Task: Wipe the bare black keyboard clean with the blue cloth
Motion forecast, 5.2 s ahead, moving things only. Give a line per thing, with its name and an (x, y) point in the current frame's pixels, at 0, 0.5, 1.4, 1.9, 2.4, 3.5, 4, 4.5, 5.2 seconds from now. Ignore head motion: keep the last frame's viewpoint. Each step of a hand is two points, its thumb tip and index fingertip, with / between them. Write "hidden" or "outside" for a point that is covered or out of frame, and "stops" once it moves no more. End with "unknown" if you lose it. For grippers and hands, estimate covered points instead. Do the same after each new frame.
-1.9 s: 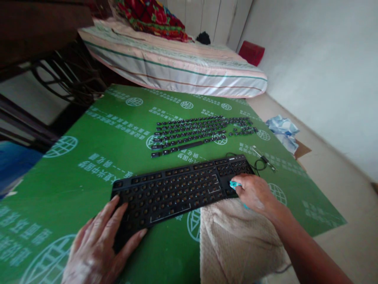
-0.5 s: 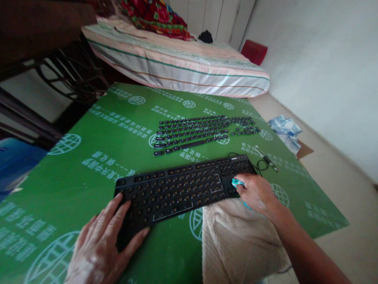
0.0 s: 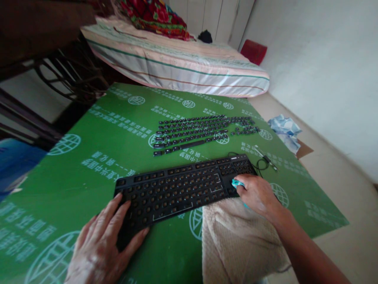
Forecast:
right hand: (241, 185)/(233, 182) (240, 188)/(233, 184) (241, 183)/(234, 182) (240, 182)/(235, 184) (238, 183)/(233, 184) (241, 183)/(237, 187) (241, 180)/(236, 181) (244, 186)/(239, 187) (238, 188)/(234, 189)

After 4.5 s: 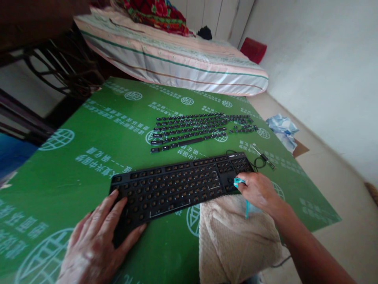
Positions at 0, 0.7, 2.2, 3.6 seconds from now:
small blue cloth: (239, 181) (232, 183) (230, 187) (229, 189)
right hand: (242, 183)/(237, 185) (236, 185)/(231, 186) (235, 189)/(228, 189) (235, 191)/(229, 194)

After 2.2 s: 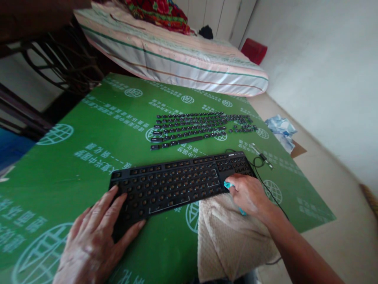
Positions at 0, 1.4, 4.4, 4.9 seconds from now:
small blue cloth: (229, 185) (228, 187) (235, 181) (236, 181)

